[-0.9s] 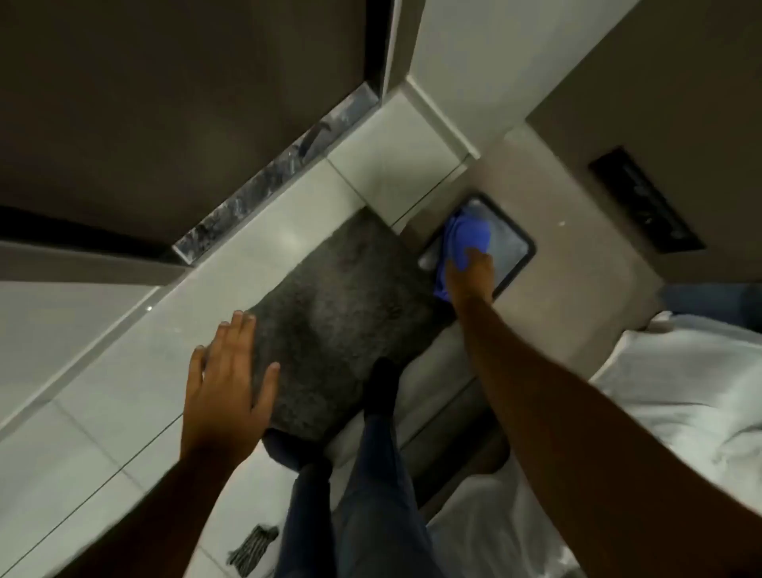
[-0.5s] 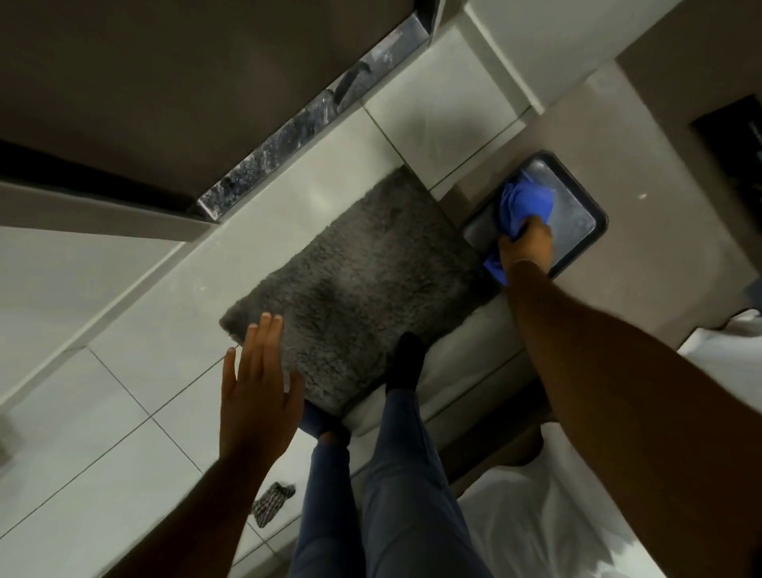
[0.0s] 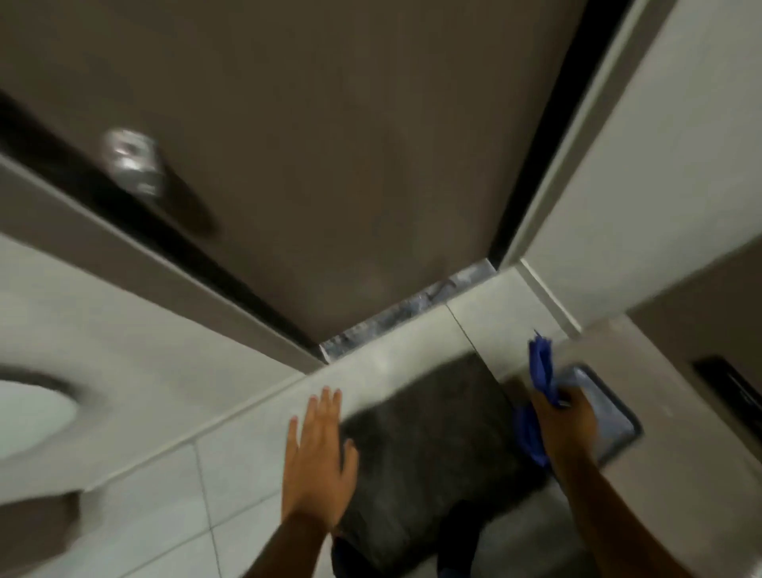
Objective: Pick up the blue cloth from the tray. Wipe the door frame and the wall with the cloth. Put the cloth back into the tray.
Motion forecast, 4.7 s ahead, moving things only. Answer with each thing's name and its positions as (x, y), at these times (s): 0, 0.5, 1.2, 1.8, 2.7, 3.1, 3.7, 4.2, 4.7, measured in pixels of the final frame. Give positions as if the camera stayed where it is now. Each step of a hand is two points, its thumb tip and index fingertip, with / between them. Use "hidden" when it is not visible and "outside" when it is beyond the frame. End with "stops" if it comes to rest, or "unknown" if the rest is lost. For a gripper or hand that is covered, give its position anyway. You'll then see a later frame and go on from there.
blue cloth: (538, 393) outside hidden hidden hidden outside (9, 247) (121, 313) (458, 381)
left hand: (342, 436)/(326, 386) outside unknown
right hand: (536, 395)/(535, 399) (11, 180)/outside unknown

